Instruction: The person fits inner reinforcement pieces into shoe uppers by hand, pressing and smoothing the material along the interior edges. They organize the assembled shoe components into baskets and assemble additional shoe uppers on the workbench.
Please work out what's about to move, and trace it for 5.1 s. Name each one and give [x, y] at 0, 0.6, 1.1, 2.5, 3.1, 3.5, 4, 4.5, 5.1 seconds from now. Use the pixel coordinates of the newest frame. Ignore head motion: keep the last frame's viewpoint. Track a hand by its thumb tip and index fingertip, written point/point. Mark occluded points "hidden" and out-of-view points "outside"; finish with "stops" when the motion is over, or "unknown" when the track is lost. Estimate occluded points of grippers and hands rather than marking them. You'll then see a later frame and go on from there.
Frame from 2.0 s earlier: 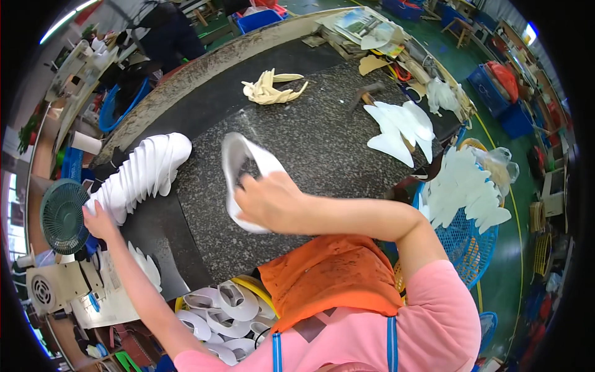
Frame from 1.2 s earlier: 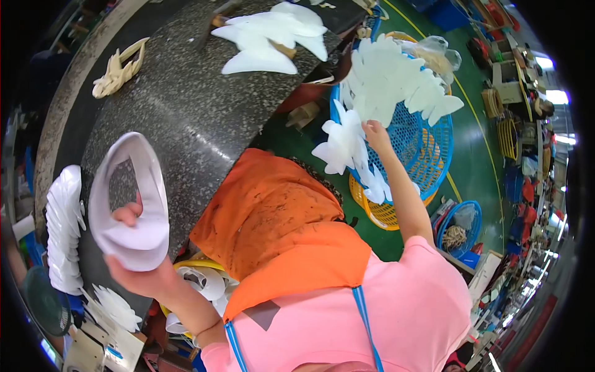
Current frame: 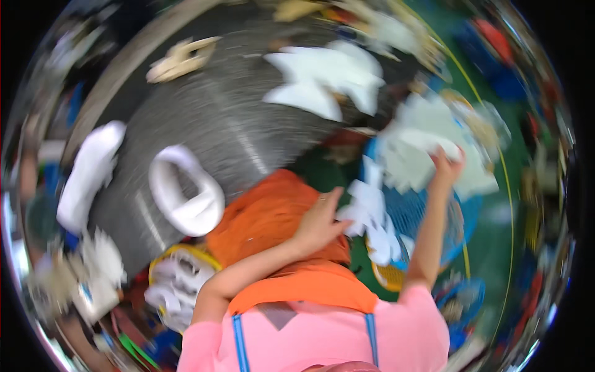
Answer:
white shoe upper: [186, 191] [219, 187] [220, 192] [223, 193] [222, 193] [207, 169] [199, 146] [162, 186] [161, 173]
flat white reinforcement piece: [435, 144] [183, 148] [205, 167] [197, 156] [203, 164] [166, 139] hidden hidden hidden
left hand: [346, 223]/[338, 193] [193, 179]/[193, 168] [186, 172]/[182, 173] [195, 167]/[189, 156] [193, 178]/[195, 169] [184, 165]/[184, 160] [157, 188]/[165, 169] [176, 177]/[175, 172] [132, 196]/[139, 169]
right hand: [438, 150]/[446, 144] [204, 132]/[202, 135] [217, 143]/[229, 147] [209, 158]/[196, 150] [219, 155]/[211, 139] [218, 160]/[216, 160] [186, 78]/[204, 87] [179, 161]/[171, 154] [148, 138]/[158, 138]

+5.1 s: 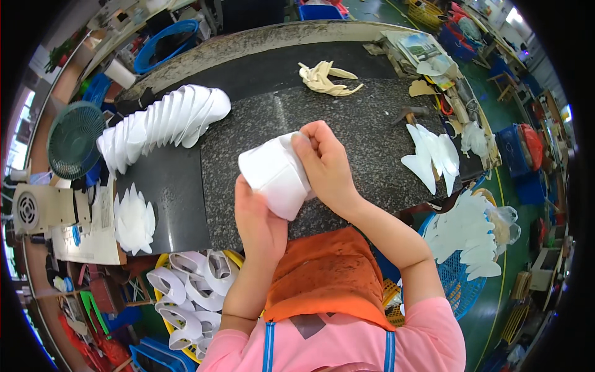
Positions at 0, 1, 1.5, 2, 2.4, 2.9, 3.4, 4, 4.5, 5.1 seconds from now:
white shoe upper: [276, 175] [280, 172] [280, 172] [306, 167] [312, 165] [317, 159] [330, 159] [333, 158] [345, 157] [345, 149]
thin beige strip: hidden [346, 50] [375, 92] [342, 212] [320, 186] [321, 188] [329, 183] [331, 182] [342, 176] hidden
left hand: [247, 184]/[259, 159] [317, 110]/[318, 96] [305, 134]/[298, 124] [319, 213]/[325, 195] [321, 217]/[326, 196] [326, 216]/[330, 197] [332, 215]/[331, 203] [334, 212]/[332, 204] [338, 209]/[339, 189] [342, 207]/[341, 198]
right hand: [296, 137]/[298, 142] [346, 51]/[346, 47] [380, 84]/[370, 86] [349, 204]/[342, 200] [333, 186]/[332, 181] [333, 186]/[336, 185] [343, 178]/[349, 176] [342, 178]/[349, 177] [351, 174]/[358, 172] [361, 164]/[364, 162]

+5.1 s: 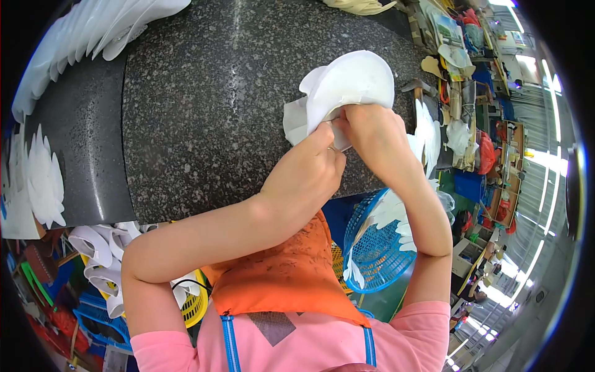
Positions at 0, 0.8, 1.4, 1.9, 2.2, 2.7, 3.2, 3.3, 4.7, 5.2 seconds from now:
white shoe upper: [340, 97] [315, 75] [320, 83] [324, 110] [314, 115] [306, 102] [263, 112] [260, 120] [241, 137] [224, 138]
left hand: [317, 168]/[316, 155] [316, 158]/[321, 134] [314, 156]/[320, 141] [302, 166]/[311, 148] [292, 169]/[301, 157] [249, 159]/[266, 138] [230, 179]/[243, 157] [231, 184]/[247, 156] [208, 199]/[216, 172] [209, 204]/[213, 181]
right hand: [349, 119]/[351, 117] [320, 117]/[320, 107] [320, 117]/[323, 113] [327, 150]/[322, 139] [323, 160]/[318, 147] [306, 147]/[309, 135] [277, 153]/[281, 143] [275, 161]/[276, 153] [267, 160]/[270, 154] [248, 172]/[247, 164]

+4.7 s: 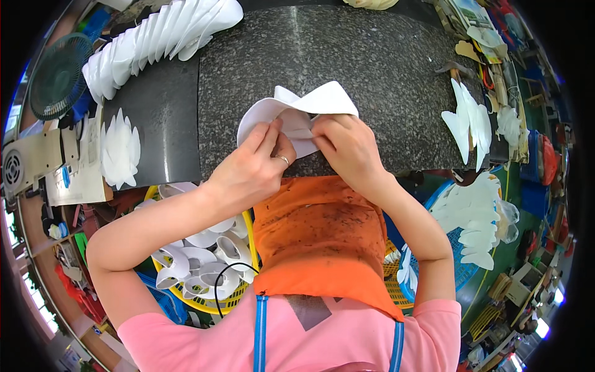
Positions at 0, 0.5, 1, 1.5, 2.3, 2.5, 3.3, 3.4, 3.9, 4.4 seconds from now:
white shoe upper: [297, 119] [282, 119] [296, 122] [307, 127] [298, 115] [296, 89] [306, 110] [307, 112] [305, 113] [313, 104]
left hand: [266, 168]/[274, 145] [267, 173]/[271, 153] [276, 176]/[290, 159] [298, 179]/[301, 163] [302, 172]/[306, 152] [307, 145]/[311, 125] [278, 150]/[281, 144] [278, 150]/[286, 142] [279, 166]/[286, 153] [279, 155]/[287, 138]
right hand: [320, 138]/[322, 132] [303, 146]/[301, 138] [315, 144]/[315, 132] [345, 155]/[334, 139] [321, 132]/[315, 114] [324, 109]/[310, 86] [336, 138]/[324, 126] [338, 144]/[324, 131] [333, 157]/[323, 139] [332, 127]/[329, 114]

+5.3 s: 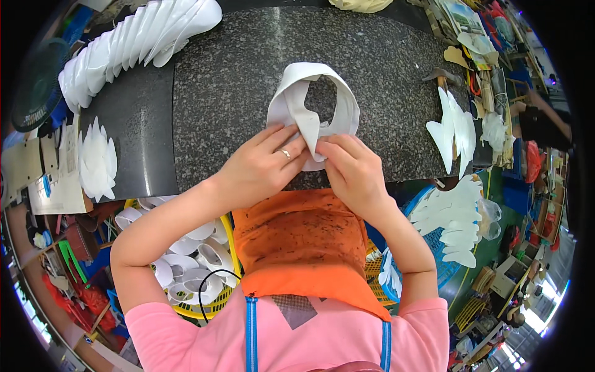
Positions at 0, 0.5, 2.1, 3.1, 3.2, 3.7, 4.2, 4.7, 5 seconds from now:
white shoe upper: [313, 113] [309, 110] [280, 123] [275, 131] [275, 134] [274, 142] [269, 105] [263, 97] [265, 96]
left hand: [288, 167]/[299, 151] [290, 166]/[297, 157] [245, 151]/[251, 128] [239, 158]/[243, 139] [238, 161]/[243, 142] [240, 164]/[241, 155] [229, 137]/[231, 131] [225, 132]/[227, 128] [226, 129]/[227, 124]
right hand: [331, 155]/[321, 147] [311, 157]/[314, 137] [286, 155]/[281, 142] [281, 154]/[278, 143] [278, 158]/[275, 147] [275, 164]/[268, 149] [261, 132]/[262, 131] [251, 130]/[252, 129] [251, 125]/[251, 124]

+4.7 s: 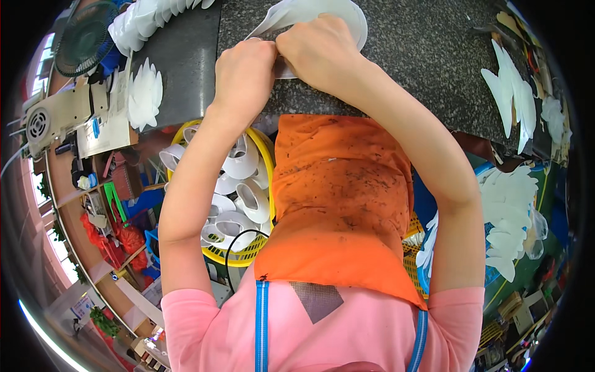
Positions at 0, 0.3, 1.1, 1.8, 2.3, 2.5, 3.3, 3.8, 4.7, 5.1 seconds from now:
white shoe upper: [307, 28] [308, 27] [309, 28] [312, 63] [315, 74] [317, 76] [323, 76] [325, 78] [338, 72] [355, 68]
left hand: [268, 59]/[271, 56] [269, 56]/[271, 53] [269, 48]/[273, 48] [274, 94]/[282, 75] [281, 103]/[291, 78] [282, 102]/[290, 80] [292, 106]/[309, 81] [282, 124]/[296, 94] [289, 108]/[298, 98] [315, 96]/[322, 90]
right hand: [294, 58]/[296, 59] [294, 52]/[295, 53] [305, 66]/[301, 64] [312, 87]/[308, 77] [322, 98]/[313, 81] [323, 101]/[316, 83] [341, 112]/[333, 91] [352, 117]/[339, 94] [335, 133]/[323, 102] [380, 55]/[392, 36]

